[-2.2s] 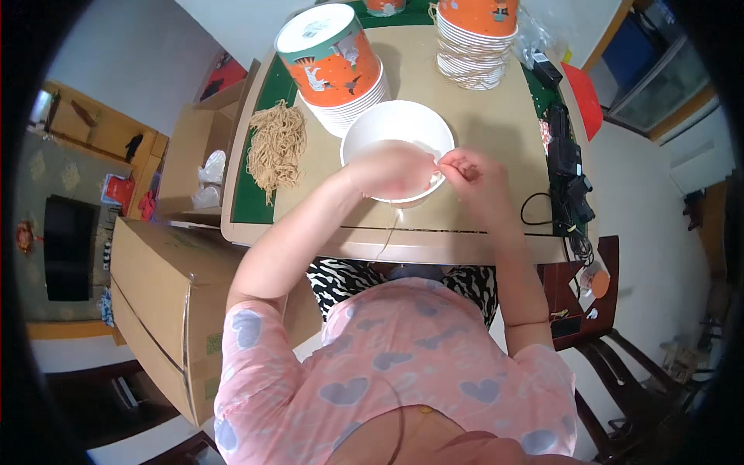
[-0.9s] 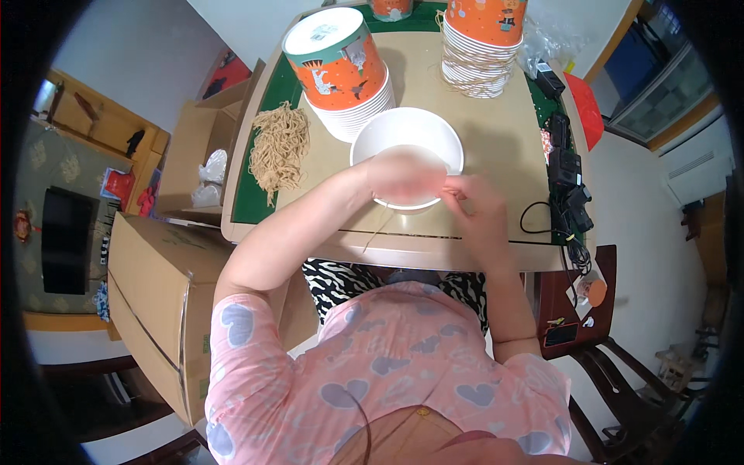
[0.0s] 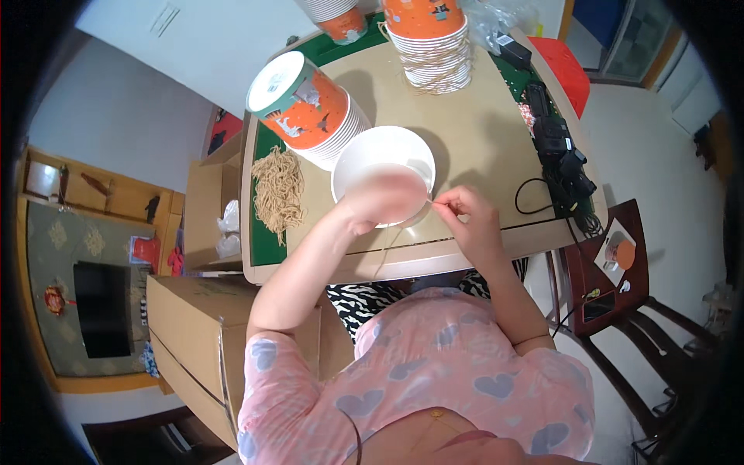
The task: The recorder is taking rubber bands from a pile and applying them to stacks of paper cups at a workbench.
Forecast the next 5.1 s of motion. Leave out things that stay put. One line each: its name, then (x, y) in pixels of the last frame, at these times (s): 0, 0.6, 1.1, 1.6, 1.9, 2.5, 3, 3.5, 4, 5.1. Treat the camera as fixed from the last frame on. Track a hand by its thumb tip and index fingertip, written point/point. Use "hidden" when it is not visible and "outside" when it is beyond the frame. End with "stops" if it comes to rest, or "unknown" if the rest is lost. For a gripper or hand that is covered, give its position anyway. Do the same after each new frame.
orange Halloween paper bucket: (384, 171) (388, 175) (389, 175) (388, 177) (386, 176) (389, 174) (386, 189) stops
piece of tan twine: (399, 231) (405, 214) (414, 210) (414, 206) (412, 205) (403, 199) (398, 196) (401, 198) stops
left hand: (418, 196)/(421, 195) (414, 214)/(413, 208) (410, 208)/(409, 205) (410, 211)/(413, 204) (406, 208)/(407, 202) (397, 198)/(396, 196) (394, 196)/(394, 191) (398, 203)/(398, 197) (386, 199)/(388, 194) (387, 202)/(386, 198)
right hand: (436, 205)/(440, 201) (425, 208)/(418, 203) (421, 206)/(418, 205) (422, 207)/(418, 204) (417, 212)/(416, 203) (412, 204)/(414, 198) (411, 202)/(410, 194) (413, 204)/(418, 202) (411, 204)/(417, 201) (420, 208)/(424, 203)

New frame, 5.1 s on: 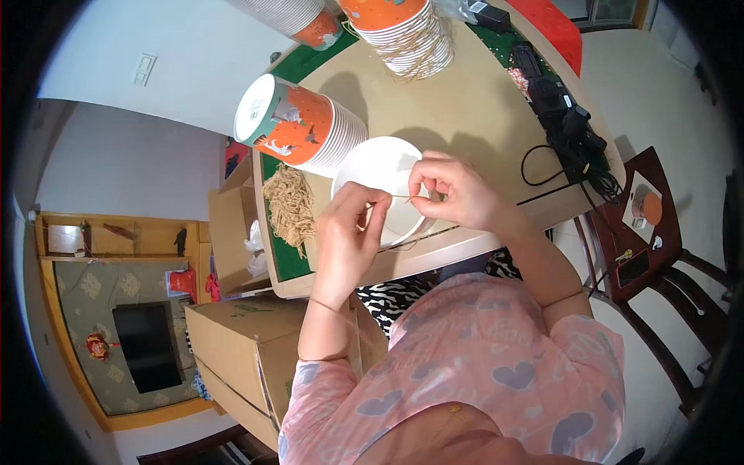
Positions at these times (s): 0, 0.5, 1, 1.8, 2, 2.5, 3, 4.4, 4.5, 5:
orange Halloween paper bucket: (381, 188) (389, 186) (385, 174) (379, 178) (370, 166) stops
piece of tan twine: (399, 198) (383, 200) (382, 181) (370, 196) (362, 190) (407, 199) (388, 205) (389, 199) stops
left hand: (383, 202)/(381, 199) (338, 210)/(345, 202) (384, 224)/(376, 223) (340, 210)/(289, 181) (355, 237)/(350, 203) (394, 211)/(396, 203) (374, 250)/(366, 229) (408, 237)/(413, 253) (407, 238)/(412, 253) (413, 251)/(407, 249)
right hand: (419, 201)/(422, 196) (441, 180)/(440, 175) (443, 215)/(448, 181) (454, 160)/(460, 128) (389, 263)/(378, 254) (452, 182)/(444, 159) (430, 224)/(425, 197) (425, 240)/(424, 237) (425, 241)/(424, 237) (424, 248)/(422, 243)

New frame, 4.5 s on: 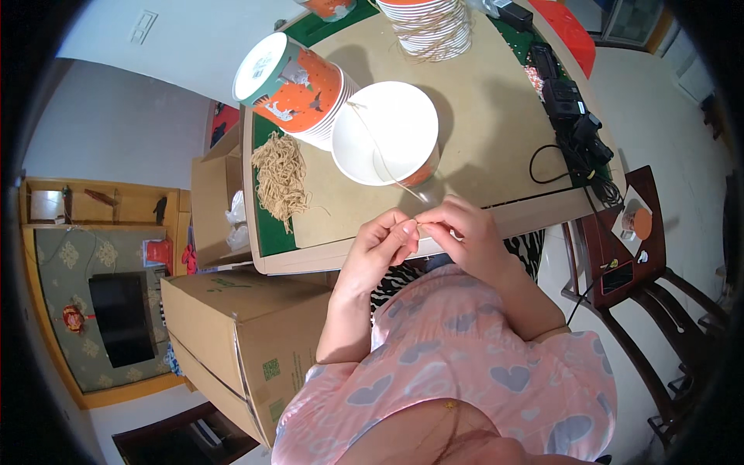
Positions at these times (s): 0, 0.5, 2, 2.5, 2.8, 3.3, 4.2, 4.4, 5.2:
orange Halloween paper bucket: (386, 136) (386, 136) (386, 136) (386, 136) (384, 136) (380, 147) (380, 146) (378, 146) (363, 150)
piece of tan twine: (394, 178) (393, 178) (394, 179) (396, 180) (399, 184) (413, 170) (420, 168) (419, 169) (356, 162)
left hand: (411, 221)/(413, 238) (414, 236)/(408, 233) (409, 233)/(408, 234) (402, 229)/(403, 228) (390, 182)/(399, 169) (407, 171)/(416, 161) (411, 169)/(416, 163) (411, 167)/(411, 165) (426, 180)/(414, 162)
right hand: (429, 226)/(429, 222) (426, 234)/(426, 228) (424, 232)/(423, 227) (425, 230)/(426, 224) (435, 190)/(438, 192) (427, 173)/(433, 171) (425, 170)/(429, 170) (428, 171)/(429, 168) (427, 150)/(426, 143)

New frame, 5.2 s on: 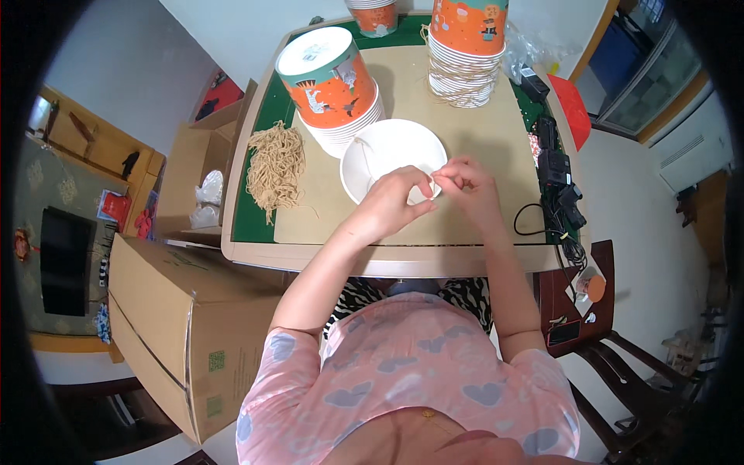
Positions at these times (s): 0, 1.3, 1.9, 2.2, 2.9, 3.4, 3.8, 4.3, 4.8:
orange Halloween paper bucket: (393, 163) (391, 163) (391, 163) (395, 164) (393, 182) (393, 180) (395, 180) (393, 182) (385, 184)
piece of tan twine: (372, 172) (420, 164) (419, 172) (418, 177) (426, 194) (426, 193) (426, 201) (421, 207) (413, 205)
left hand: (431, 206)/(425, 188) (402, 198)/(410, 192) (408, 187)/(417, 180) (419, 192)/(419, 185) (422, 191)/(426, 200) (418, 190)/(421, 194) (418, 204)/(418, 204) (416, 209)/(420, 201) (404, 206)/(406, 201)
right hand: (437, 181)/(438, 175) (433, 164)/(430, 164) (424, 168)/(421, 168) (424, 177)/(420, 176) (433, 198)/(436, 194) (431, 206)/(435, 193) (440, 212)/(439, 196) (430, 210)/(435, 209) (426, 211)/(431, 201)

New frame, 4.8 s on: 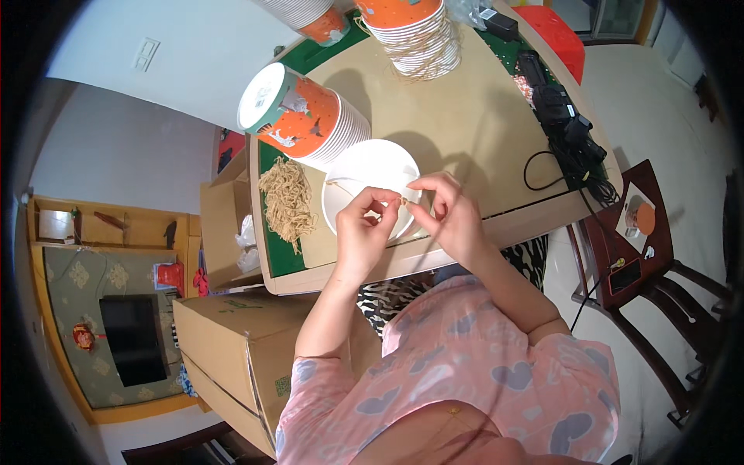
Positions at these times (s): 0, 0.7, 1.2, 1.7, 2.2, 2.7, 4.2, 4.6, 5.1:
orange Halloween paper bucket: (372, 189) (372, 190) (372, 190) (373, 189) (373, 190) (372, 192) (342, 207) (379, 196) (415, 176)
piece of tan twine: (403, 201) (400, 201) (397, 204) (395, 203) (395, 200) (391, 201) (414, 201) (378, 146) (372, 183)
left hand: (397, 204)/(397, 199) (392, 208)/(391, 203) (392, 208)/(391, 203) (395, 211)/(394, 192) (389, 205)/(390, 200) (385, 203)/(385, 198) (386, 195)/(382, 191) (336, 170)/(335, 160) (366, 185)/(369, 186)
right hand: (417, 204)/(418, 192) (408, 206)/(410, 201) (406, 209)/(407, 204) (406, 206)/(409, 204) (405, 205)/(407, 201) (405, 205)/(406, 201) (432, 199)/(431, 188) (418, 136)/(418, 139) (434, 154)/(432, 145)

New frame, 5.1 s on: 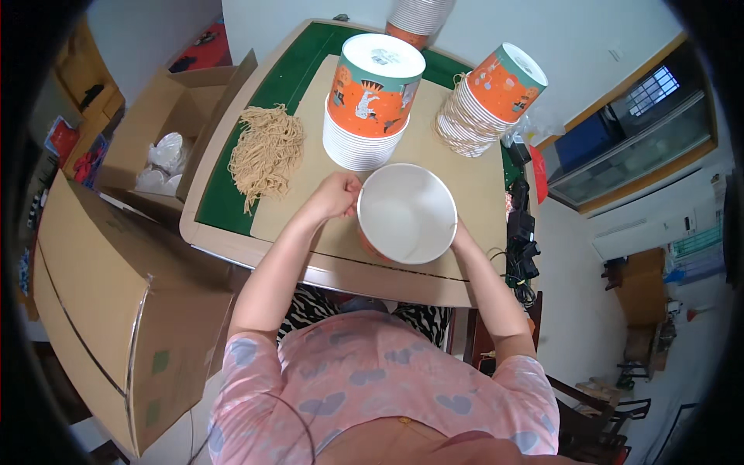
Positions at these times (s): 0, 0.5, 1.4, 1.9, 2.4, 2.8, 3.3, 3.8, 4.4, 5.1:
orange Halloween paper bucket: (406, 215) (447, 217) (497, 80) stops
orange Halloween paper bucket: (374, 86) (374, 86) (374, 86) (374, 86) (365, 85) (368, 84) (497, 32) (412, 201) (407, 207) (407, 207)
piece of tan twine: (358, 195) (425, 274) hidden hidden hidden hidden hidden hidden hidden hidden
piece of tan twine: hidden hidden hidden hidden hidden hidden hidden hidden (290, 219) (347, 242)
left hand: (359, 195)/(360, 197) (370, 209)/(372, 208) (367, 224)/(367, 219) (367, 221)/(368, 215) (369, 170)/(373, 151) (372, 169)/(371, 160) (370, 186)/(369, 169) (361, 220)/(362, 202) (326, 244)/(323, 241) (332, 253)/(334, 249)
right hand: (425, 207)/(421, 198) (496, 175)/(487, 162) (514, 93)/(520, 61) (450, 75)/(447, 52) (401, 80)/(408, 77) (404, 74)/(408, 72) (606, 84)/(580, 61) (432, 234)/(427, 229) (448, 258)/(450, 248) (420, 275)/(416, 276)

